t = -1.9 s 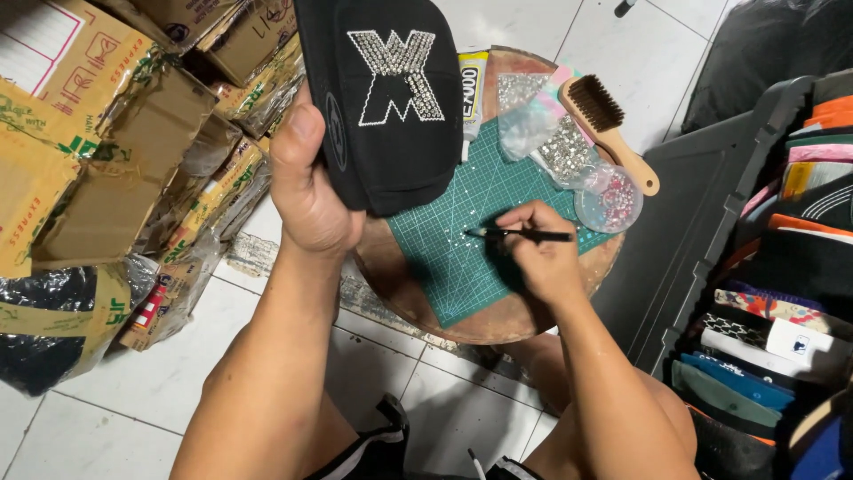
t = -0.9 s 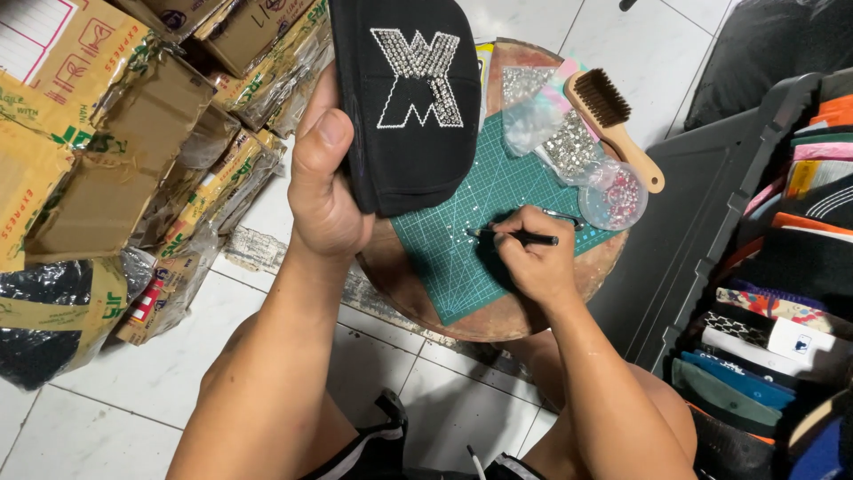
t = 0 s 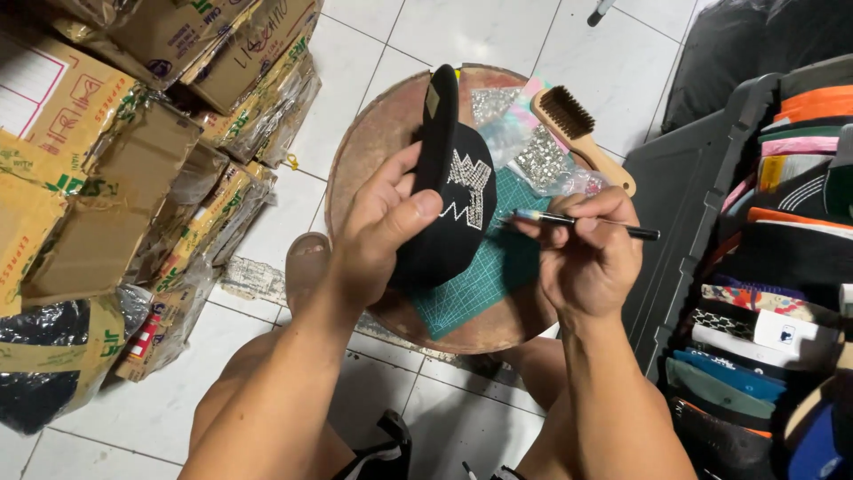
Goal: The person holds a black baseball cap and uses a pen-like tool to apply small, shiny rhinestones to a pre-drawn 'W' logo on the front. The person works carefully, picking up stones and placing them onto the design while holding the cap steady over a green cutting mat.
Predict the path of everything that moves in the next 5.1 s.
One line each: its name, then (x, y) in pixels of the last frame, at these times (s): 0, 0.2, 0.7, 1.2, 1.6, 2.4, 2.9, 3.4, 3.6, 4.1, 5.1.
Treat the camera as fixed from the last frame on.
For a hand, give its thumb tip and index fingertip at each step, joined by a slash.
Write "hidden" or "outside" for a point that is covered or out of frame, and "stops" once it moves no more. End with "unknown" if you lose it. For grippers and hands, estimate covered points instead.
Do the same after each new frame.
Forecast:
black baseball cap with rhinestone logo: (449, 191) (458, 192) (462, 192) (463, 191) (464, 191) (464, 195) (463, 201) (463, 200) (459, 193) (405, 172) (461, 172)
black rhinestone picker pen with blue tip: (585, 224) (580, 230) (561, 243) (553, 249) (564, 244) (668, 203) (639, 210) (582, 232) (590, 217) (634, 197) (538, 281)
left hand: (434, 202)/(446, 141) (452, 218)/(454, 150) (465, 223)/(457, 153) (470, 225)/(461, 152) (464, 223)/(457, 153) (455, 212)/(463, 152) (431, 194)/(464, 155) (443, 202)/(461, 150) (436, 202)/(452, 146) (355, 156)/(395, 109) (462, 286)/(424, 148)
right hand: (582, 225)/(575, 217) (564, 227)/(564, 220) (535, 236)/(541, 232) (523, 244)/(527, 239) (540, 237)/(544, 230) (667, 200)/(664, 199) (662, 206)/(630, 194) (553, 226)/(564, 221) (575, 211)/(571, 208) (612, 199)/(621, 182) (507, 259)/(523, 257)

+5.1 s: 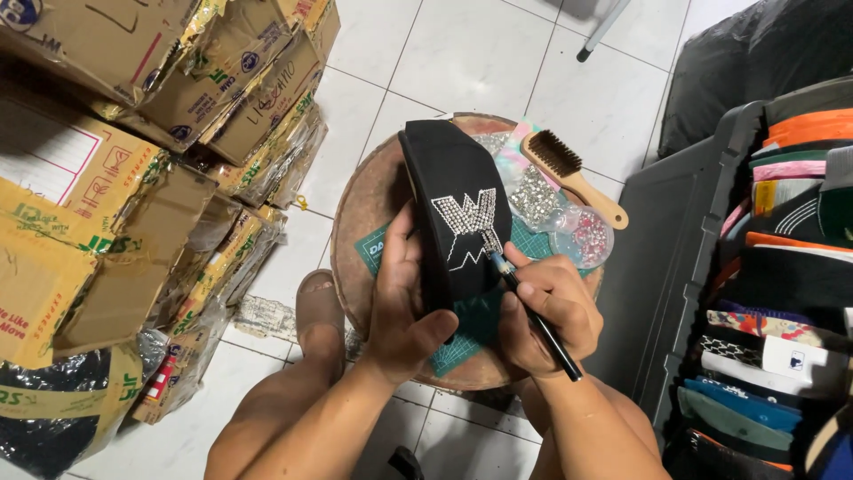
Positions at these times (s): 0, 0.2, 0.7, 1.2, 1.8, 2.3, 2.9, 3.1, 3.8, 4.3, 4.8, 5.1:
black baseball cap with rhinestone logo: (456, 217) (455, 216) (455, 218) (453, 218) (452, 217) (451, 218) (450, 218) (455, 234) (358, 181) (354, 173) (357, 175) (346, 176)
black rhinestone picker pen with blue tip: (534, 315) (533, 310) (529, 306) (538, 304) (527, 303) (528, 303) (540, 306) (581, 292) (671, 235) (647, 226) (572, 232) (552, 226)
left hand: (460, 324)/(422, 195) (462, 318)/(421, 195) (464, 315)/(422, 191) (462, 309)/(421, 191) (460, 306)/(421, 188) (461, 305)/(421, 189) (456, 301)/(421, 192) (433, 286)/(429, 190) (311, 215)/(316, 140) (303, 200)/(310, 129) (307, 204)/(317, 132) (287, 204)/(316, 136)
right hand: (505, 295)/(519, 292) (504, 289)/(518, 286) (502, 286)/(512, 282) (511, 287)/(522, 279) (496, 283)/(508, 278) (496, 285)/(509, 282) (513, 287)/(525, 281) (556, 274)/(576, 270) (651, 218)/(648, 214) (623, 217)/(627, 214) (540, 222)/(548, 222) (524, 221)/(527, 226)

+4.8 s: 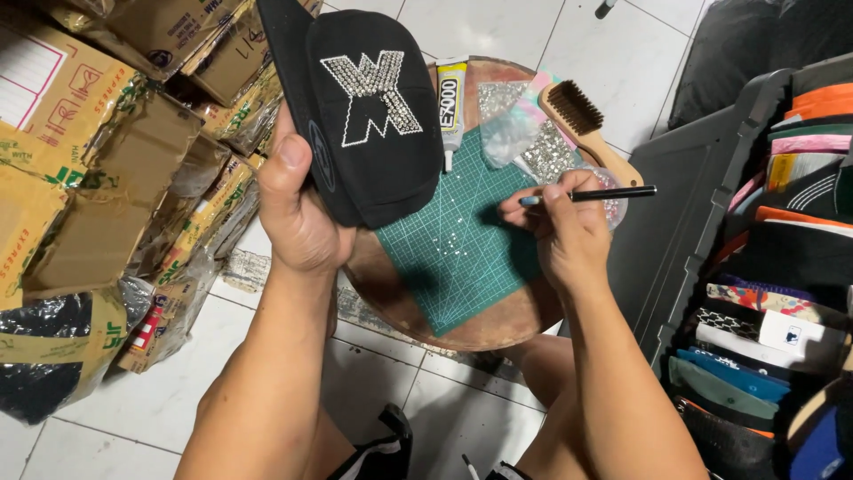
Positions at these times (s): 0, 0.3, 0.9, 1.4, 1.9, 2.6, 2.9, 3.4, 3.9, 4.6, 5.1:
black baseball cap with rhinestone logo: (364, 113) (352, 112) (347, 116) (393, 118) (408, 99) (396, 100) (384, 100) (346, 98) (298, 83) (263, 70) (318, 73)
black rhinestone picker pen with blue tip: (588, 196) (567, 188) (500, 213) (549, 204) (555, 198) (527, 192) (522, 190) (518, 186) (595, 173) (511, 200) (480, 224)
left hand: (306, 142)/(319, 59) (285, 139)/(318, 63) (284, 137)/(314, 60) (366, 165)/(363, 67) (437, 177)/(431, 142) (463, 195)/(464, 198) (446, 197)/(451, 198) (405, 185)/(416, 189) (350, 170)/(361, 184) (340, 153)/(346, 153) (352, 138)/(379, 138)
right hand: (554, 183)/(562, 185) (539, 181)/(539, 187) (481, 223)/(477, 222) (547, 208)/(538, 209) (554, 197)/(540, 198) (521, 189)/(507, 202) (512, 188)/(498, 197) (517, 185)/(509, 199) (586, 167)/(579, 184) (490, 213)/(484, 203) (460, 233)/(455, 229)

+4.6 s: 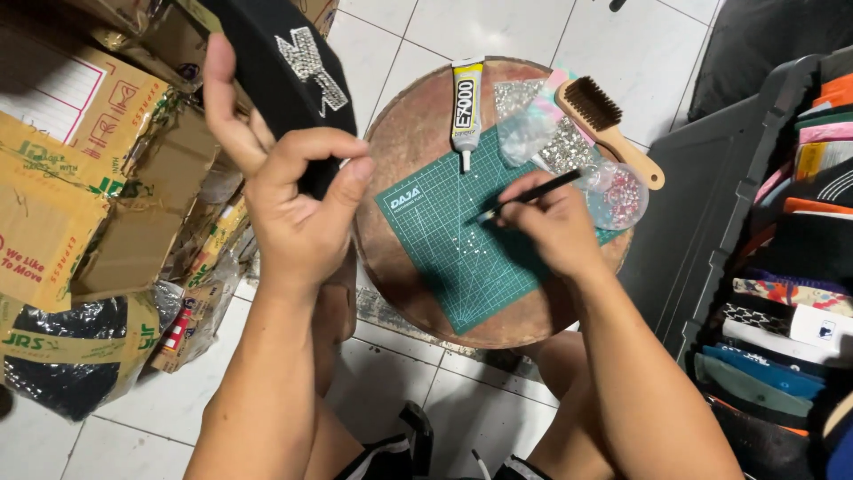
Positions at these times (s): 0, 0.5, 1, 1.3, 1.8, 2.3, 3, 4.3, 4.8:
black baseball cap with rhinestone logo: (289, 77) (341, 77) (346, 91) (349, 91) (378, 83) (457, 148) (489, 181) stops
black rhinestone picker pen with blue tip: (528, 196) (497, 221) (494, 223) (496, 220) (573, 188) (623, 187) (609, 215) (610, 189) (601, 222)
left hand: (363, 154)/(368, 153) (375, 139)/(400, 139) (371, 150)/(389, 141) (372, 150)/(387, 136) (398, 151)/(389, 99) (426, 195)/(335, 65) (480, 240)/(414, 92) (486, 236)/(419, 97) (493, 238)/(428, 101)
right hand: (508, 210)/(501, 200) (477, 230)/(473, 226) (477, 231)/(471, 227) (478, 228)/(470, 223) (566, 192)/(565, 193) (619, 190)/(611, 188) (570, 203)/(577, 206) (597, 185)/(595, 188) (563, 206)/(563, 209)

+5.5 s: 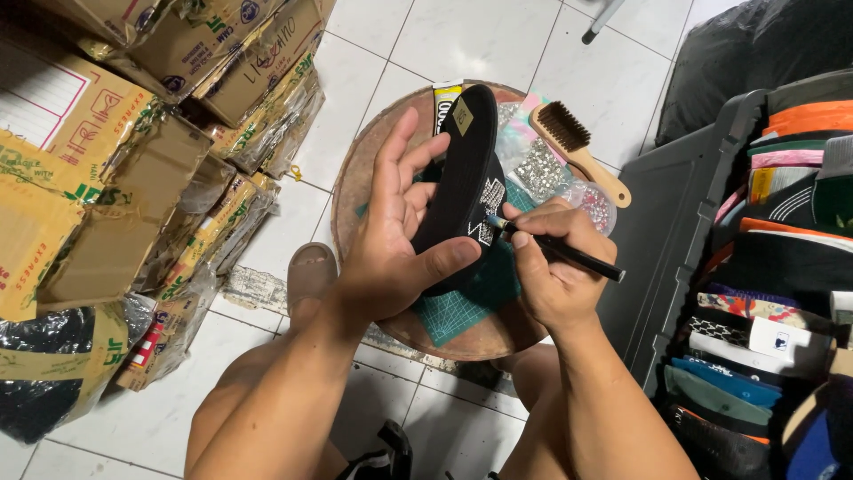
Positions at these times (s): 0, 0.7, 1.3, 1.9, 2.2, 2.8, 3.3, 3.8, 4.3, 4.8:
black baseball cap with rhinestone logo: (464, 193) (463, 193) (467, 194) (476, 194) (476, 194) (454, 203) (379, 154) (355, 144) (359, 145) (363, 144)
black rhinestone picker pen with blue tip: (554, 247) (560, 241) (576, 238) (561, 255) (556, 253) (625, 214) (582, 203) (497, 226) (484, 231) (529, 202)
left hand: (470, 246)/(411, 118) (469, 246)/(407, 116) (461, 244)/(402, 116) (446, 252)/(400, 119) (450, 249)/(401, 118) (408, 213)/(377, 113) (331, 172)/(269, 69) (300, 152)/(235, 59) (306, 152)/(241, 62) (310, 153)/(247, 61)
right hand: (519, 233)/(522, 232) (526, 224)/(528, 229) (539, 223)/(543, 225) (525, 240)/(530, 241) (522, 238)/(527, 239) (605, 203)/(606, 200) (554, 205)/(558, 198) (482, 234)/(480, 234) (469, 240)/(471, 237) (511, 205)/(514, 202)

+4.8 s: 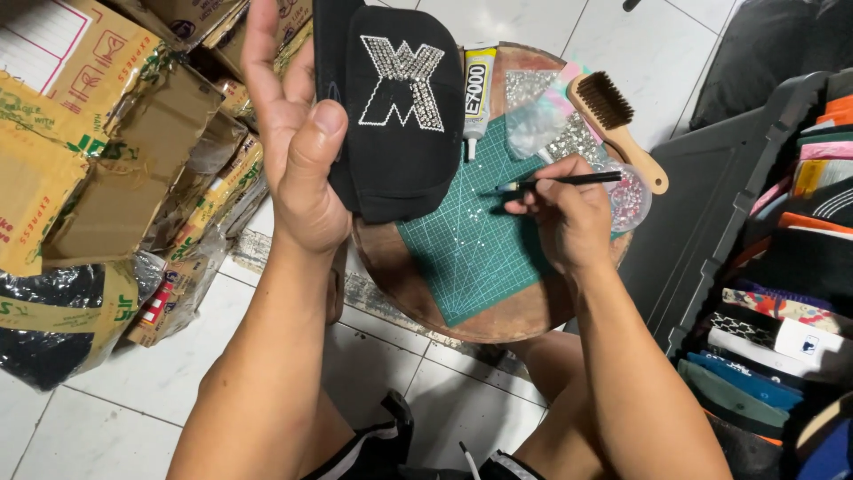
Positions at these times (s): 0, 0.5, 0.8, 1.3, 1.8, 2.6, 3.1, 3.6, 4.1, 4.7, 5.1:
black baseball cap with rhinestone logo: (391, 107) (396, 108) (391, 106) (391, 107) (398, 109) (415, 120) (484, 174) (499, 169) stops
black rhinestone picker pen with blue tip: (560, 181) (503, 209) (552, 185) (538, 198) (523, 202) (564, 184) (623, 202) (599, 212) (591, 215) stops
left hand: (335, 113)/(264, 2) (339, 114)/(270, 7) (333, 116)/(267, 5) (333, 114)/(271, 7) (341, 118)/(277, 8) (364, 129)/(296, 3) (452, 199)/(418, 53) (492, 222)/(447, 66) (500, 226)/(454, 73) stops
right hand: (540, 184)/(543, 181) (487, 216)/(486, 210) (532, 190)/(533, 182) (519, 205)/(518, 202) (507, 206)/(503, 205) (544, 187)/(548, 186) (593, 199)/(600, 199) (567, 197)/(575, 204) (557, 199)/(566, 205) (564, 196)/(574, 203) (556, 197)/(566, 207)

